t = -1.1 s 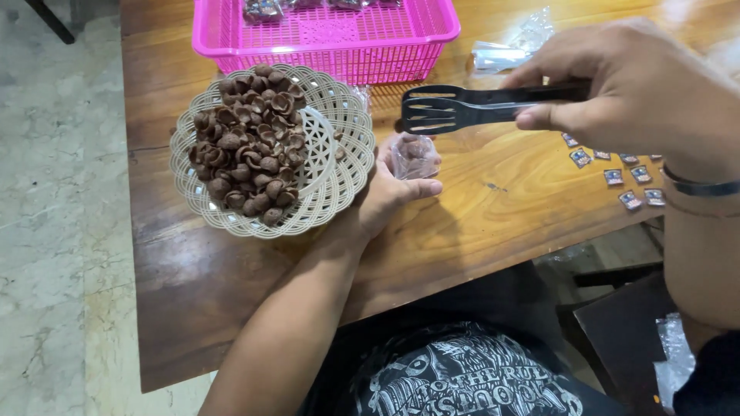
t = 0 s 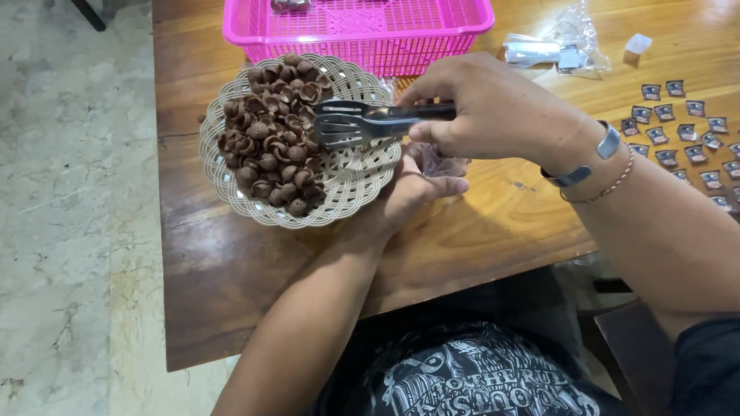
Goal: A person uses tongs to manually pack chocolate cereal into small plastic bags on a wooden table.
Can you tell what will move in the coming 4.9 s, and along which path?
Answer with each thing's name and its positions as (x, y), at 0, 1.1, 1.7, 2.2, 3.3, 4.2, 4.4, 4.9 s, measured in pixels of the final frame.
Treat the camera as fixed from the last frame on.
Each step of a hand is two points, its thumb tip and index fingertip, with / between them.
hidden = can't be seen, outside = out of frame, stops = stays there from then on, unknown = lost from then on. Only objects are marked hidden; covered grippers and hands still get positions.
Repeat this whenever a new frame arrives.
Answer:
metal slotted tongs: (399, 120) (526, 103) (450, 109) (449, 107) (562, 141) (575, 148) stops
small clear plastic bag of cereal: (441, 161) (442, 153) (444, 155) (442, 153) (462, 177) (460, 171) (452, 159) (459, 162)
left hand: (467, 179)/(461, 162) (467, 182)/(459, 131) (469, 184)/(458, 154) (466, 183)/(461, 128) (459, 168)/(486, 139) (468, 182)/(467, 169) (464, 165)/(454, 144) (476, 190)/(471, 146)
right hand: (412, 129)/(402, 113) (544, 120)/(531, 86) (463, 129)/(446, 88) (464, 124)/(456, 100) (548, 171)/(574, 114) (480, 157)/(480, 149) (462, 188)/(474, 154) (466, 178)/(473, 160)

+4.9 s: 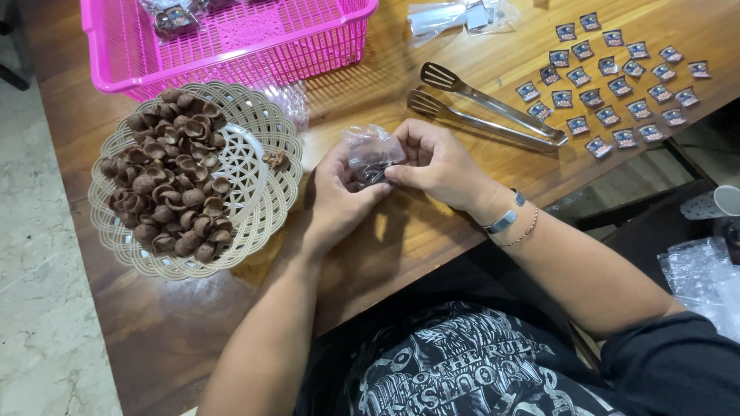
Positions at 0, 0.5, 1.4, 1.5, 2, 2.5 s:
small clear plastic bag of cereal: (373, 157) (376, 159) (377, 174) (377, 174) (375, 177) (374, 159)
left hand: (395, 183)/(381, 139) (388, 183)/(383, 146) (376, 161)/(377, 166) (376, 161)/(376, 158) (377, 153)/(363, 132) (386, 181)/(363, 132)
right hand: (386, 171)/(390, 151) (386, 174)/(387, 160) (385, 172)/(391, 166) (388, 169)/(390, 165) (381, 158)/(389, 149) (385, 155)/(391, 136)

